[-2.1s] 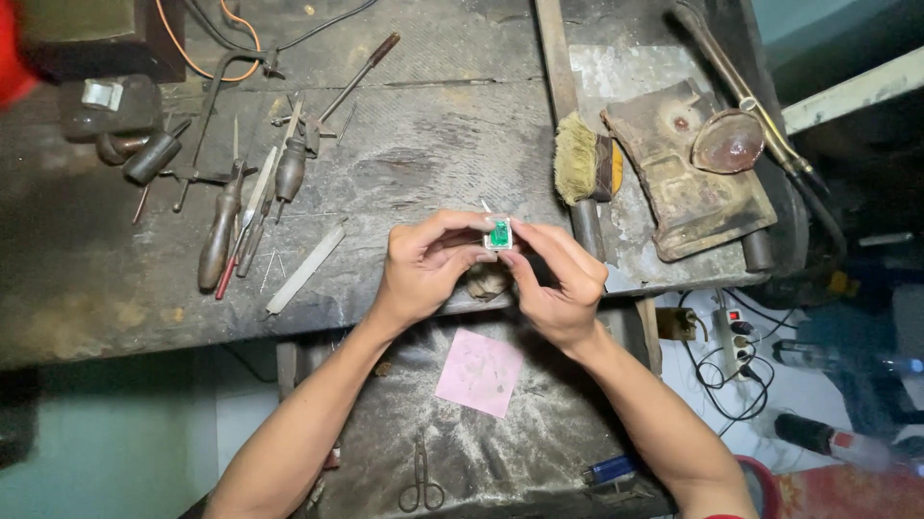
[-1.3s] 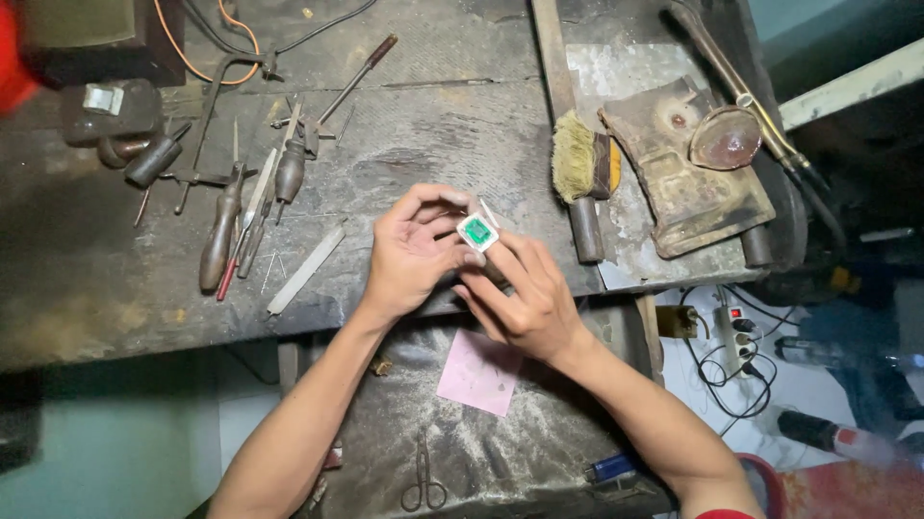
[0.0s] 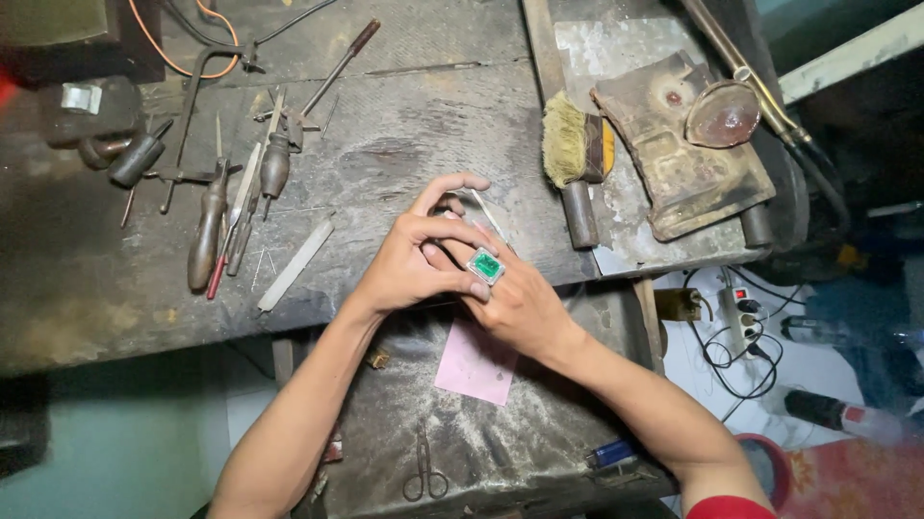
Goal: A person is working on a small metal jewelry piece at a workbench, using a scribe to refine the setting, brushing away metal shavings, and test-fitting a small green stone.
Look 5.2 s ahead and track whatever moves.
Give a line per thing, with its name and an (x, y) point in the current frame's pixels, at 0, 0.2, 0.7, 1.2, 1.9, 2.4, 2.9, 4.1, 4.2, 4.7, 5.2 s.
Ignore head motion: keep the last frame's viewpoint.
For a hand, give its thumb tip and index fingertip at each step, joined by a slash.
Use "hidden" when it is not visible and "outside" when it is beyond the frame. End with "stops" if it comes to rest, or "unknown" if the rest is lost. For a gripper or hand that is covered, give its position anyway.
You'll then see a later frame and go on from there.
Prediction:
silver ring with rectangular setting: (487, 267) (484, 269) (513, 235) (515, 238) (508, 250) (494, 254) (492, 262) (505, 263) (504, 264) (500, 261) (495, 265)
small green stone: (487, 265) (484, 266) (513, 234) (517, 235) (513, 249) (494, 252) (491, 261) (505, 262) (504, 262) (501, 260) (495, 265)
left hand: (490, 296)/(492, 245) (491, 298)/(494, 248) (439, 210)/(455, 188) (478, 227)/(472, 199) (484, 264)/(468, 170) (487, 271)/(488, 185) (484, 276)/(483, 187) (476, 247)/(473, 188) (481, 256)/(479, 197) (457, 234)/(457, 183) (461, 213)/(456, 192)
right hand: (448, 279)/(427, 251) (452, 281)/(430, 250) (451, 265)/(466, 205) (453, 265)/(458, 218) (453, 271)/(461, 258) (456, 265)/(455, 252) (455, 277)/(466, 281) (463, 263)/(466, 267) (465, 263)/(469, 268) (452, 265)/(447, 248) (454, 263)/(451, 256)

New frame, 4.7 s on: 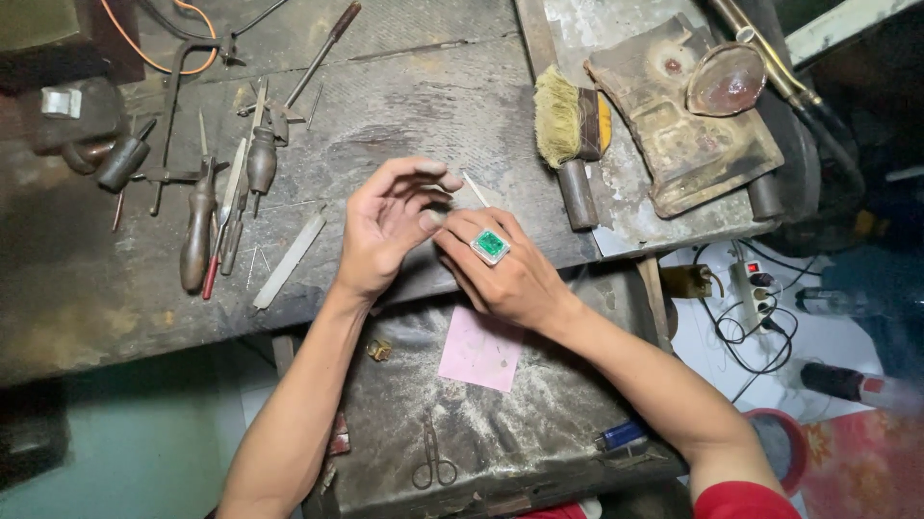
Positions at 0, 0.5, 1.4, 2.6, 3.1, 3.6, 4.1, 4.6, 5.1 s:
silver ring with rectangular setting: (489, 247) (486, 251) (486, 252) (490, 251) (490, 254) (492, 250) (489, 262) (489, 252) (455, 233)
small green stone: (491, 245) (486, 251) (486, 252) (490, 248) (488, 252) (493, 246) (492, 257) (494, 247) (458, 219)
left hand: (443, 221)/(441, 168) (448, 199)/(441, 177) (443, 185)/(448, 191) (470, 222)/(461, 206) (486, 256)/(492, 229) (488, 259)/(490, 247) (491, 284)/(492, 255) (486, 267)/(486, 246) (448, 245)/(449, 209)
right hand: (440, 253)/(435, 236) (443, 251)/(440, 244) (448, 252)/(442, 242) (449, 250)/(452, 245) (450, 258)/(441, 238) (453, 268)/(457, 266) (452, 307)/(463, 302) (459, 351)/(435, 323) (473, 285)/(470, 266)

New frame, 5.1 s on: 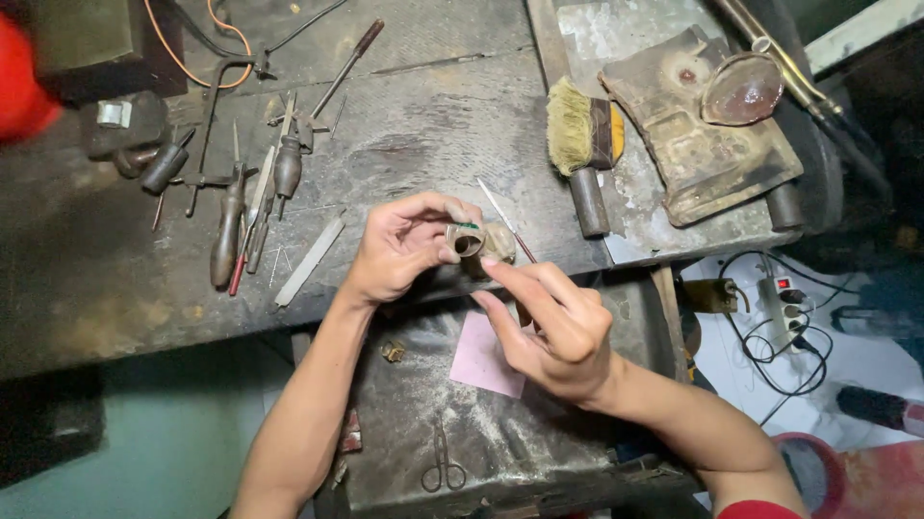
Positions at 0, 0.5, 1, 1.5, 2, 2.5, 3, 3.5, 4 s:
silver ring with rectangular setting: (466, 239) (469, 250) (488, 260) (494, 265) (490, 264) (469, 255) (485, 275) (490, 277) (493, 280)
small green stone: (469, 226) (472, 240) (492, 253) (499, 258) (496, 256) (472, 245) (488, 269) (494, 270) (497, 272)
left hand: (460, 251)/(461, 217) (464, 261)/(468, 229) (486, 277)/(487, 247) (496, 274)/(494, 254) (486, 279)/(487, 254) (464, 276)/(467, 239) (478, 298)/(486, 261) (484, 300)/(490, 265) (486, 302)/(492, 267)
right hand: (481, 289)/(477, 270) (474, 285)/(468, 268) (473, 301)/(483, 294) (467, 347)/(455, 277) (476, 310)/(494, 300) (464, 324)/(461, 288) (453, 361)/(442, 320) (453, 352)/(446, 316) (455, 348)/(451, 320)

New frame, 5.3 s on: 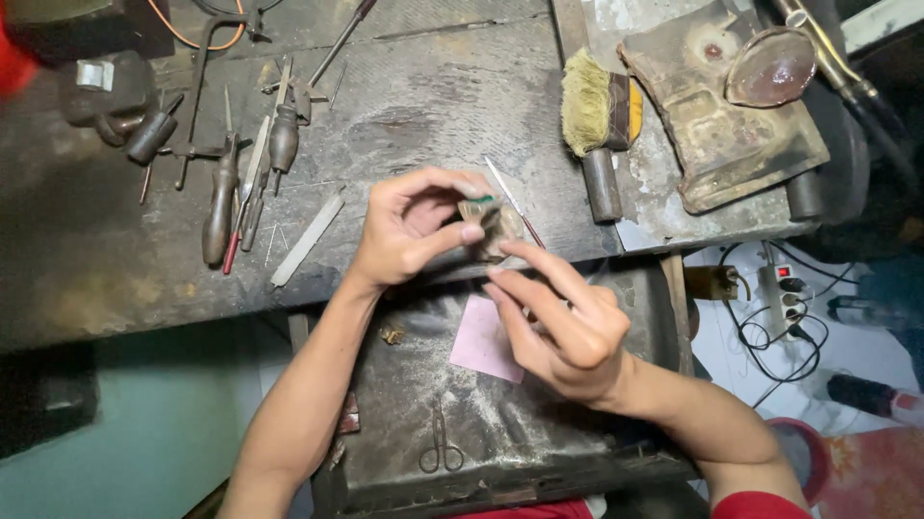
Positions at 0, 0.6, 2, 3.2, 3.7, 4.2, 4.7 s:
silver ring with rectangular setting: (479, 212) (434, 180) (495, 197) (496, 206) (501, 207) (493, 202) (496, 194)
small green stone: (482, 199) (437, 166) stops
left hand: (482, 233)/(479, 197) (431, 194)/(443, 140) (496, 206)/(499, 193) (498, 218)/(484, 214) (500, 218)/(489, 210) (500, 214)/(473, 155) (486, 206)/(456, 151)
right hand: (495, 282)/(484, 278) (521, 209)/(519, 209) (511, 213)/(511, 205) (505, 219)/(511, 194) stops

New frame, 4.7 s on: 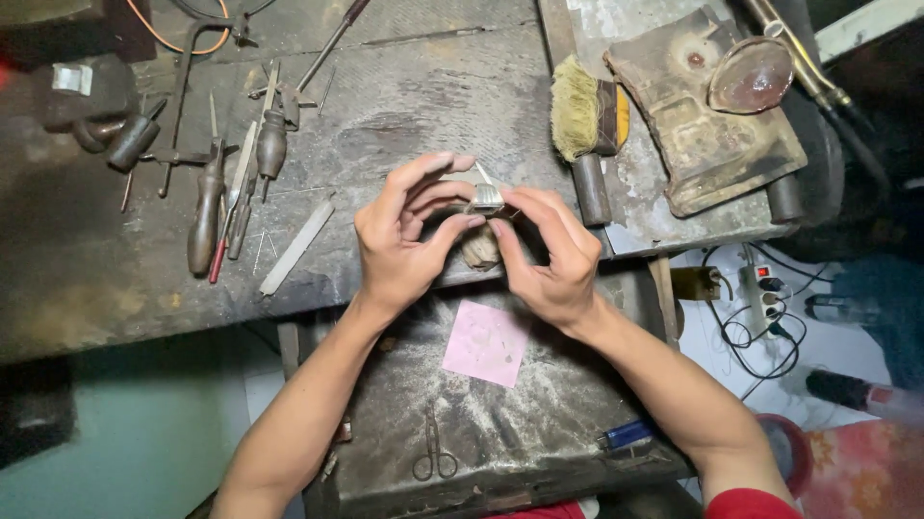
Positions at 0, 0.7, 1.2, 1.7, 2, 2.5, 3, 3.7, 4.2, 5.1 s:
silver ring with rectangular setting: (488, 198) (485, 209) (490, 206) (498, 203) (507, 195) (515, 191) (519, 187) (517, 188) (507, 187) (497, 184)
left hand: (478, 209)/(448, 154) (468, 199)/(462, 172) (480, 212)/(453, 160) (470, 204)/(452, 153) (414, 155)/(410, 147) (432, 186)/(438, 171) (420, 399)/(450, 388) (477, 247)/(490, 227) (496, 199)/(489, 147) (490, 195)/(484, 166)
right hand: (496, 216)/(503, 194) (494, 218)/(500, 200) (498, 215)/(502, 192) (494, 216)/(511, 190) (506, 203)/(522, 179) (512, 197)/(527, 170) (521, 199)/(535, 173) (514, 199)/(532, 171) (508, 197)/(522, 169) (508, 197)/(513, 175)

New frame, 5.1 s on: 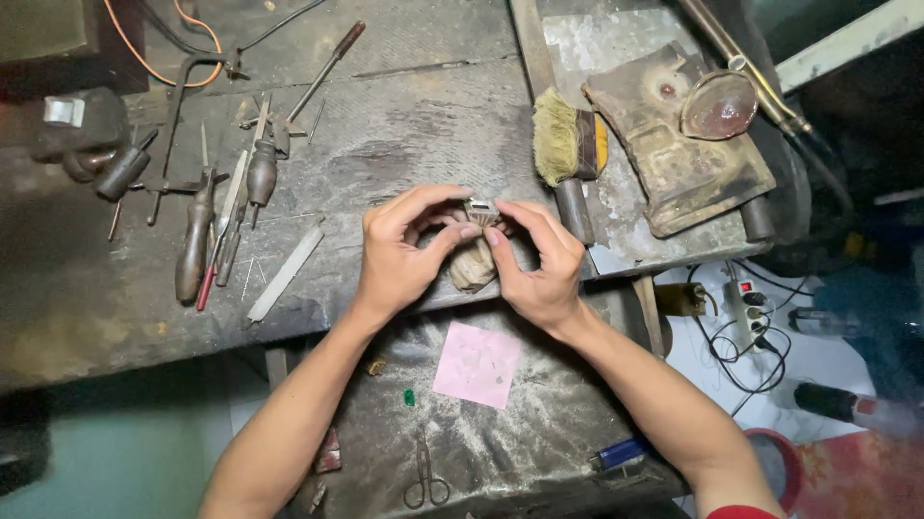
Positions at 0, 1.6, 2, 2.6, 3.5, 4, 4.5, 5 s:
left hand: (475, 221)/(469, 194) (468, 215)/(439, 162) (465, 216)/(438, 164) (461, 214)/(437, 163) (484, 227)/(470, 179) stops

